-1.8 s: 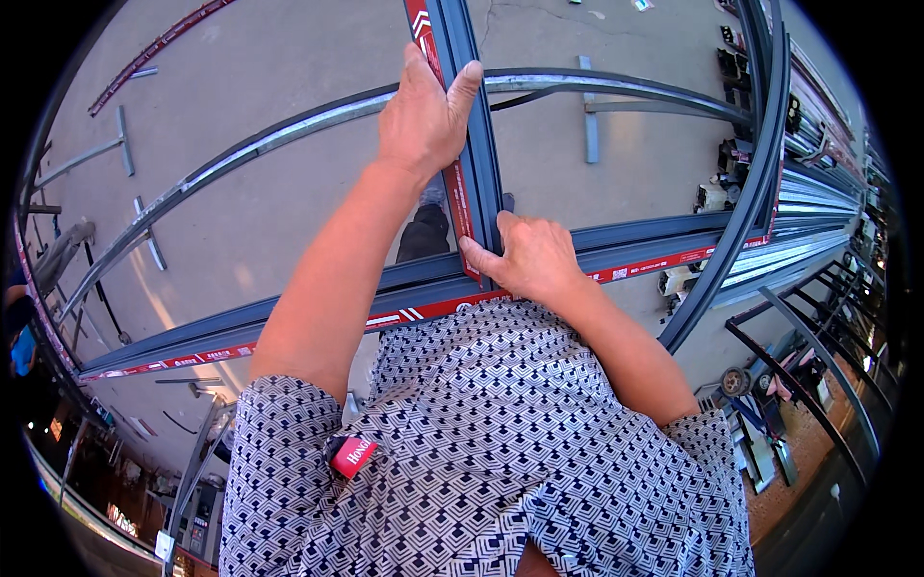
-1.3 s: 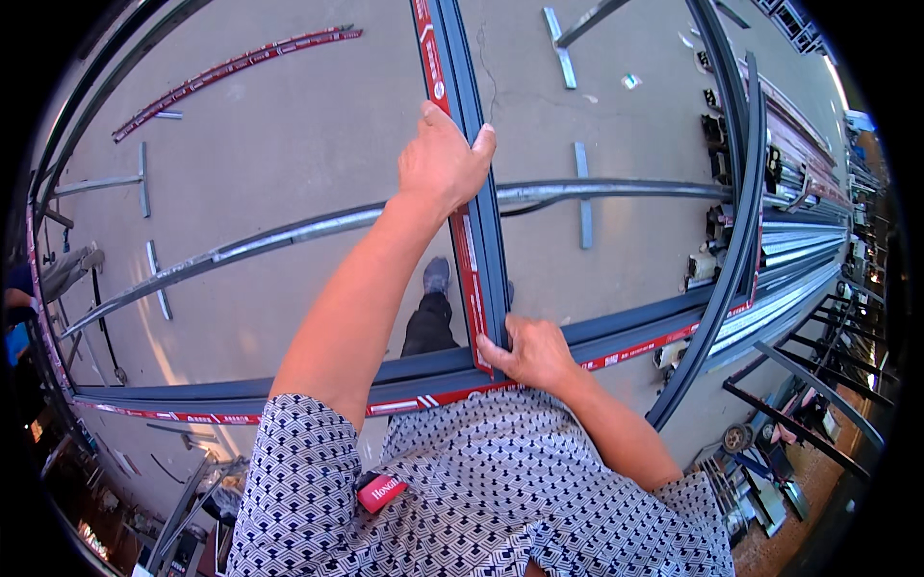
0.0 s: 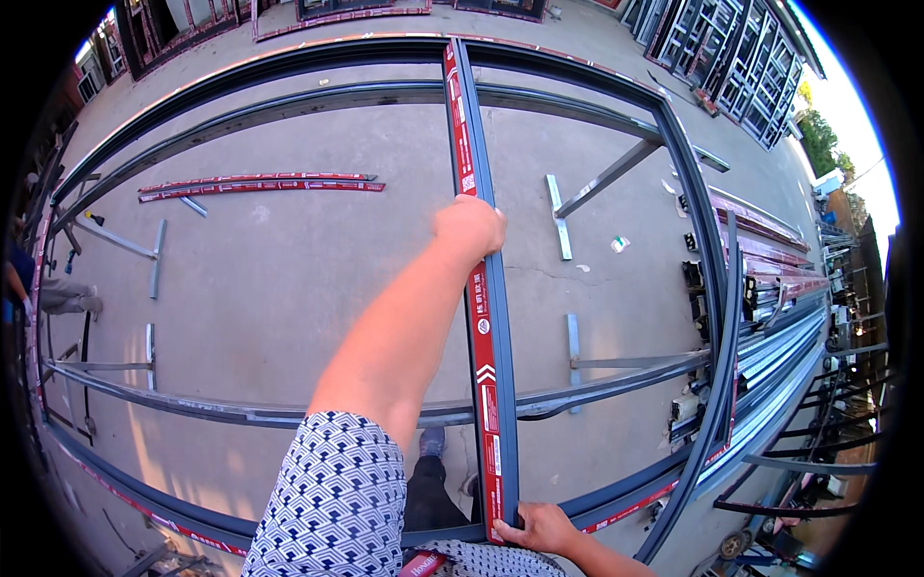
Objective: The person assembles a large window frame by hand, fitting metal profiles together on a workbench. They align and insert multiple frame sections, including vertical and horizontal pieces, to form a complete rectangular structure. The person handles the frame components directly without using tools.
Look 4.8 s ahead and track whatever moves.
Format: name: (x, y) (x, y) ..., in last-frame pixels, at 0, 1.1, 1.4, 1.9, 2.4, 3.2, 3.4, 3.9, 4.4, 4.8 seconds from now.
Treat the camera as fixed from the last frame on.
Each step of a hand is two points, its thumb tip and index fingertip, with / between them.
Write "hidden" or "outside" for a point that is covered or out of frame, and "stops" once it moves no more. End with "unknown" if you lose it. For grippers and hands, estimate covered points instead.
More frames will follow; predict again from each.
grey metal profile with red tape: (474, 252) (493, 256) (477, 248) (466, 267) (467, 343) (471, 301) stops
long grey metal strip with red tape: (735, 339) (735, 339) (735, 339) (735, 339) (735, 339) (695, 401) (697, 409) (724, 391) (690, 352) (639, 337)
left hand: (492, 212)/(455, 215) (507, 224)/(470, 224) (504, 228)/(468, 218) (496, 254)/(449, 262) (487, 387)/(439, 389) (438, 373)/(405, 371) (431, 368)/(400, 366) (457, 383)/(423, 384) (477, 389)/(439, 390) (490, 402)/(446, 382)
right hand: (494, 525)/(519, 522) (436, 110)/(452, 83) (468, 155)/(484, 134) (575, 467)/(575, 455) (647, 497)/(649, 486) (632, 525)/(631, 522) (638, 524)/(633, 528) (657, 526)/(654, 529) (646, 517)/(634, 520) (629, 519)/(632, 518)

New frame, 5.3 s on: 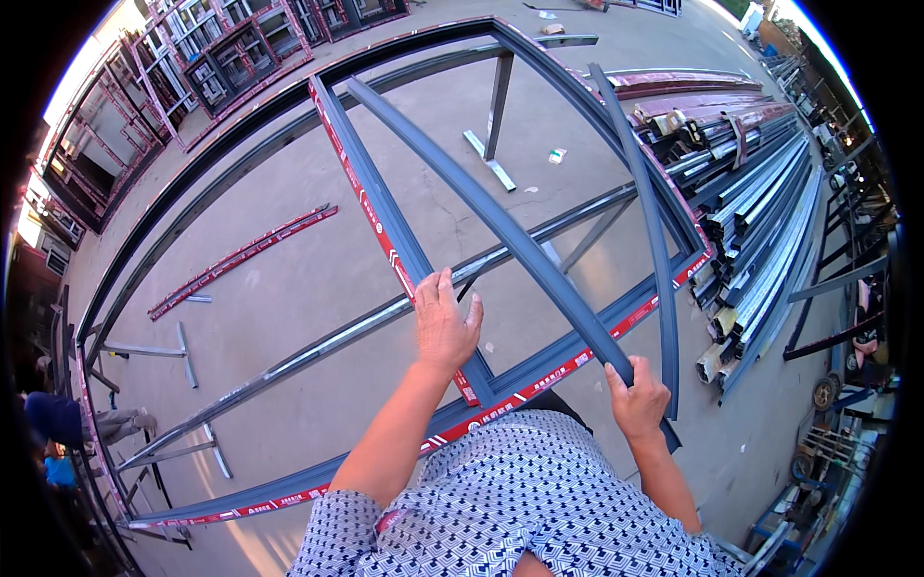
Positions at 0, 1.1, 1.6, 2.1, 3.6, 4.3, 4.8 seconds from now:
long grey metal strip with red tape: (505, 231) (394, 265) (384, 283) (409, 252) (402, 228) (403, 241) (408, 251)
left hand: (476, 300)/(446, 271) (396, 277)/(388, 243) (354, 308)/(353, 294) (407, 267)/(404, 286) (417, 232)/(403, 237) (425, 260)/(373, 263) (426, 262)/(377, 262)
right hand: (610, 369)/(627, 364) (640, 315)/(649, 301) (671, 232)/(671, 221) (516, 314)/(509, 295) (456, 326)/(457, 286) (444, 327)/(453, 296) (440, 327)/(450, 296)

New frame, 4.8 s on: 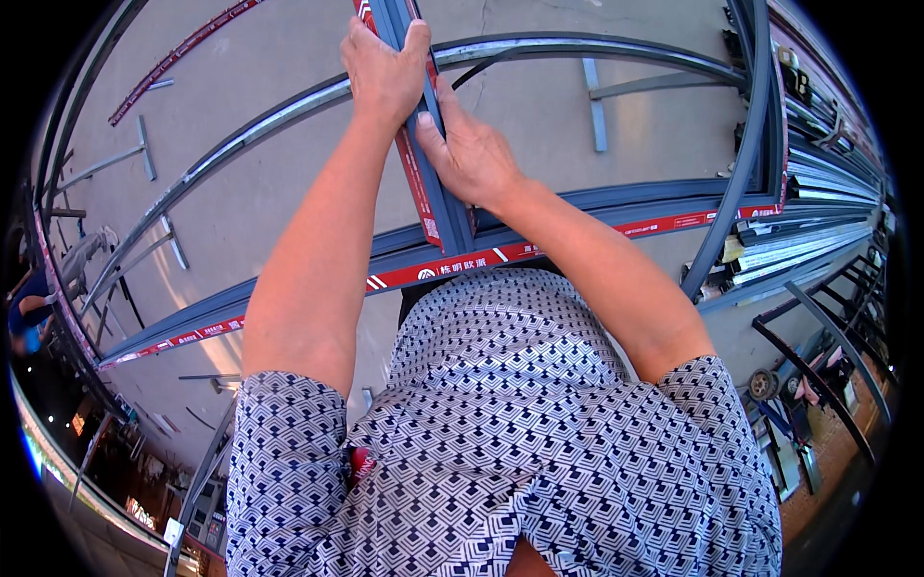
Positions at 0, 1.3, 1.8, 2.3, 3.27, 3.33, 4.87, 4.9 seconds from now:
long grey metal strip with red tape: (411, 14) outside (386, 9) (389, 10) outside outside outside outside
left hand: (424, 29)/(355, 21) (446, 31)/(370, 12) (436, 33)/(371, 23) (432, 24)/(374, 19) (431, 37)/(371, 22) (432, 41)/(372, 24) (433, 49)/(367, 34) (430, 49)/(366, 34)
right hand: (419, 121)/(447, 80) (460, 147)/(474, 126) (443, 159)/(464, 160) (437, 168)/(451, 168) unknown

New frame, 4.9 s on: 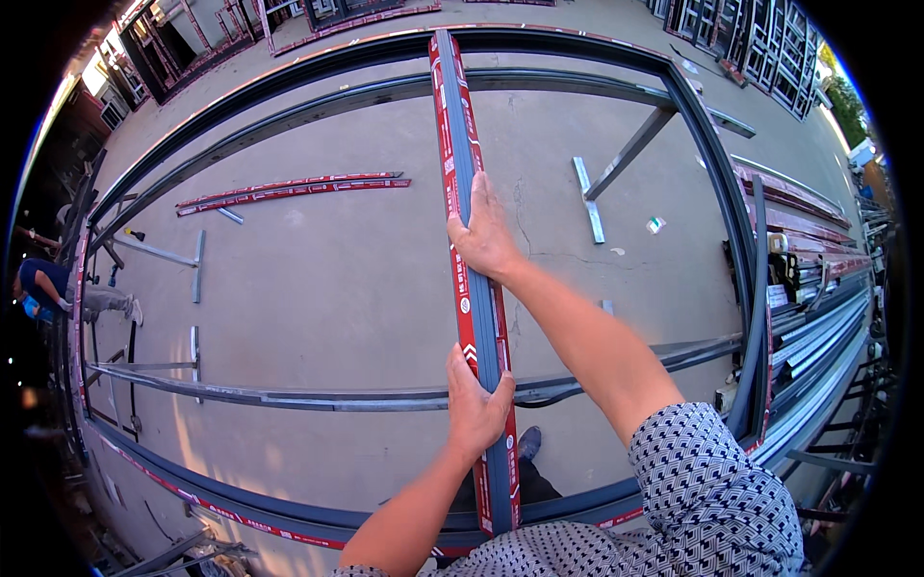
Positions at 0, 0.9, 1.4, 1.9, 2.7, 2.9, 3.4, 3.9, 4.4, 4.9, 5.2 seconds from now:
long grey metal strip with red tape: (489, 271) (512, 318) stops
long grey metal strip with red tape: (759, 296) (739, 381) (686, 355) (667, 320) (631, 319) (628, 321) (632, 285) (632, 270) (626, 302) (546, 310) (545, 308)
left hand: (503, 376)/(456, 343) (505, 342)/(474, 326) (472, 338)/(444, 327) (439, 348)/(406, 342) (372, 358)/(343, 349) (360, 360)/(327, 359) (546, 385)/(519, 362) (730, 399)/(732, 366) (721, 351)/(734, 337) (657, 355)/(642, 348) (692, 361)/(662, 368)
right hand: (453, 215)/(486, 174) (668, 532)/(701, 525) (641, 538)/(667, 528) (654, 537)/(667, 524) (658, 535)/(668, 522) (670, 525)/(685, 510) (695, 502)/(711, 486) (721, 477)/(737, 460) (734, 483)/(753, 469) (829, 412)/(844, 407) (731, 411)/(743, 389)

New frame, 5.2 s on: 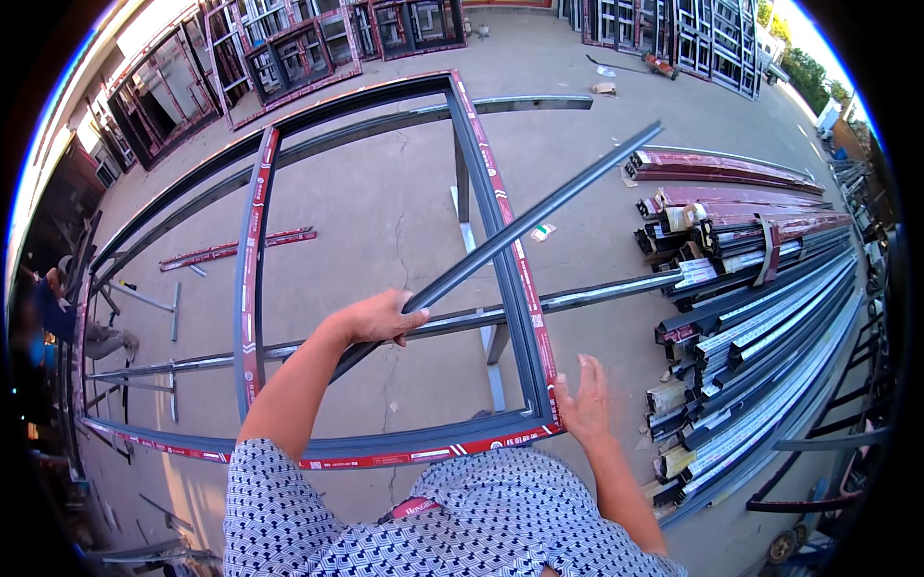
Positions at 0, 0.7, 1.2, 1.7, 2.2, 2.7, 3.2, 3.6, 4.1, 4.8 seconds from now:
long grey metal strip with red tape: (419, 301) (429, 258) (473, 253) (490, 257) (498, 265) (505, 285) (507, 288) (508, 284) (511, 294) (516, 305)
left hand: (432, 316)/(413, 326) (436, 245)/(433, 266) (476, 239)/(473, 264) (501, 242)/(493, 265) (514, 237)/(505, 262) (531, 242)/(512, 263) (535, 252)/(517, 266) (534, 253)/(518, 267) (542, 280)/(500, 269) (543, 278)/(505, 270)
right hand: (563, 379)/(585, 355) (546, 386)/(553, 380) (552, 386)/(553, 387) (564, 385)/(556, 394) (569, 383)/(555, 389) (558, 401)/(563, 405) (544, 419)/(564, 412) stops

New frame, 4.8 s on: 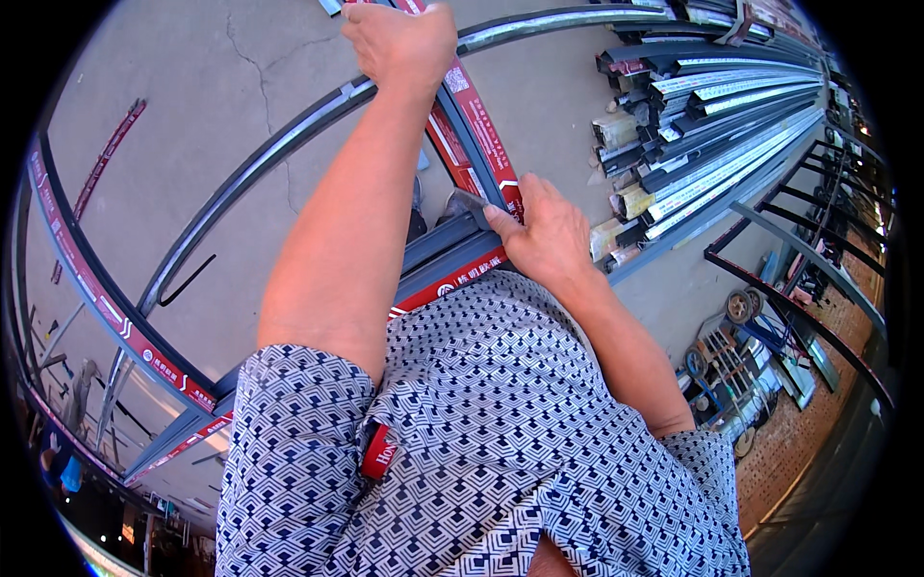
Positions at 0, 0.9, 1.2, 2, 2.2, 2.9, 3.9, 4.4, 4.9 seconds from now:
long grey metal strip with red tape: (401, 61) (345, 8) (322, 18) outside outside outside outside outside (322, 7)
left hand: (437, 12)/(370, 17) (417, 19)/(339, 20) (391, 25)/(336, 30) (397, 42)/(322, 43) (415, 53)/(331, 52) (444, 73)/(353, 70) (456, 59)/(375, 45) (443, 52)/(358, 54) (395, 48)/(339, 57)
right hand: (492, 212)/(523, 205) (454, 171)/(495, 171) (463, 182)/(492, 176) outside unknown

